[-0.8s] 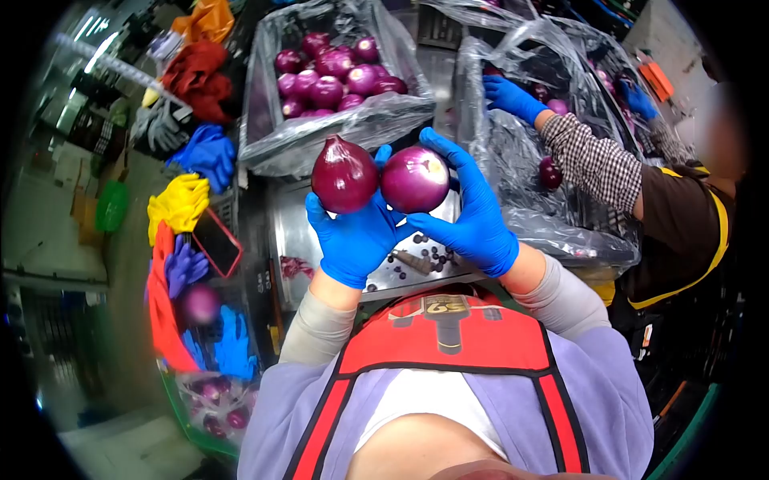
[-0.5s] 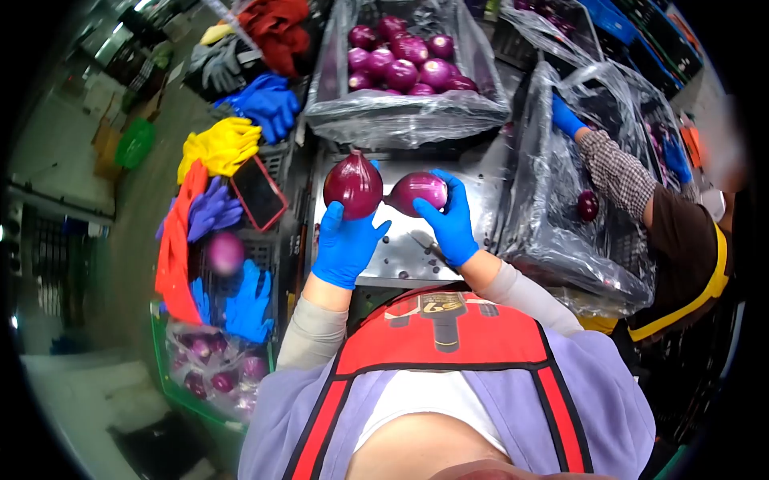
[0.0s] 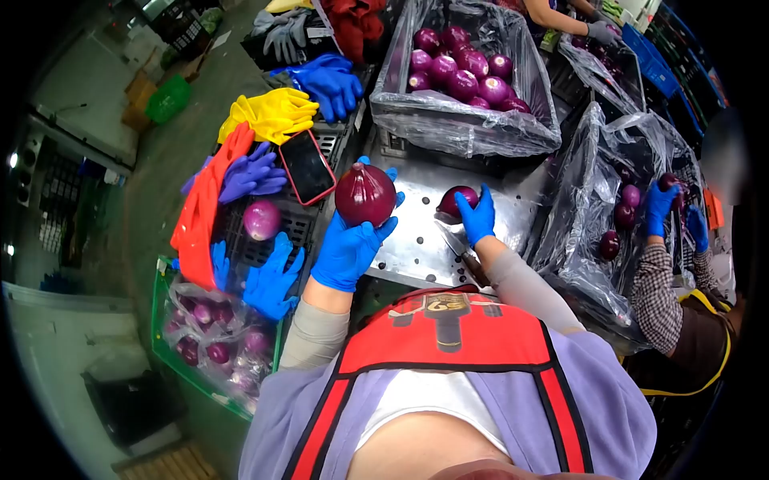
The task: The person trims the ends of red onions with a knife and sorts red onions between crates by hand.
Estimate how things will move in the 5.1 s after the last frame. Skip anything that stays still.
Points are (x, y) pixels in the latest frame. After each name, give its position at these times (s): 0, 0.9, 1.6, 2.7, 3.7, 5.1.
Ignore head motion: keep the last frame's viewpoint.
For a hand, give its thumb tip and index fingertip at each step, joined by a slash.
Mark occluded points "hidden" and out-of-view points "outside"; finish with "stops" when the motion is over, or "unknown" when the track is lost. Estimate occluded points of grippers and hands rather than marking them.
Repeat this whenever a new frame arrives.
large dark red onion: (365, 196) (397, 193) (419, 214) (424, 217) (411, 225) (428, 70)
wooden-handled knife: (463, 254) (471, 248) (448, 215) (452, 217) (440, 225) (477, 266)
left hand: (373, 226)/(366, 166) (401, 218)/(387, 168) (443, 243)/(403, 172) (438, 252)/(422, 174) (384, 219)/(430, 194) (440, 80)/(407, 64)
right hand: (458, 196)/(481, 188) (467, 264)/(475, 257) (471, 228)/(477, 212) (478, 228)/(479, 208) (476, 225)/(470, 206) (490, 281)/(487, 279)

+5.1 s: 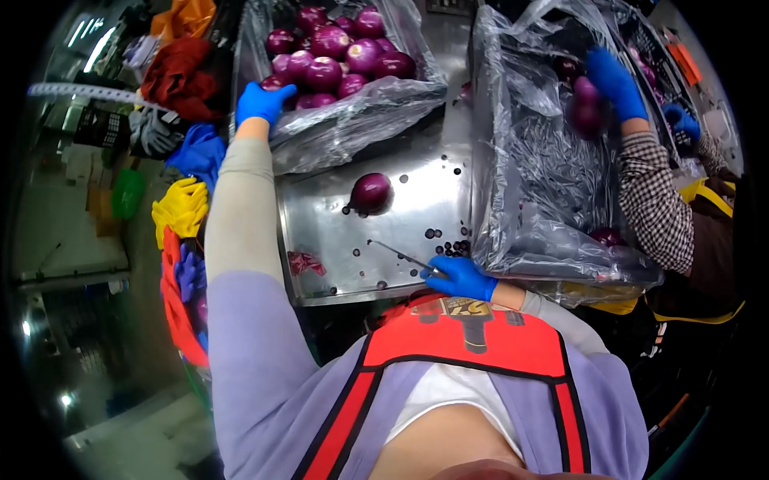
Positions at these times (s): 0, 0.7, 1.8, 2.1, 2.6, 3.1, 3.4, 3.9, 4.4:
large dark red onion: (275, 88) (289, 105) stops
oval purple-red onion: (371, 193) (371, 193) (349, 230) (346, 233) (357, 224) (362, 219) (358, 229) (334, 236) (327, 234)
wooden-handled knife: (415, 262) (416, 260) (394, 215) (384, 217) (394, 210) (409, 202) (413, 196) (357, 227) (345, 233)
left hand: (292, 88)/(259, 90) (347, 189)/(343, 172) (356, 264)/(325, 206) (354, 270)/(311, 207) (344, 250)/(325, 208) (333, 242)/(321, 218) (316, 236)/(306, 209) (352, 267)/(327, 201) (347, 256)/(306, 202)
right hand: (428, 278)/(427, 274) (428, 282)/(427, 277) (386, 224)/(369, 217) (378, 231)/(361, 232) (391, 215)/(367, 220) (392, 219)/(377, 199) (375, 238)/(377, 194) (380, 237)/(365, 199) (377, 241)/(359, 216)

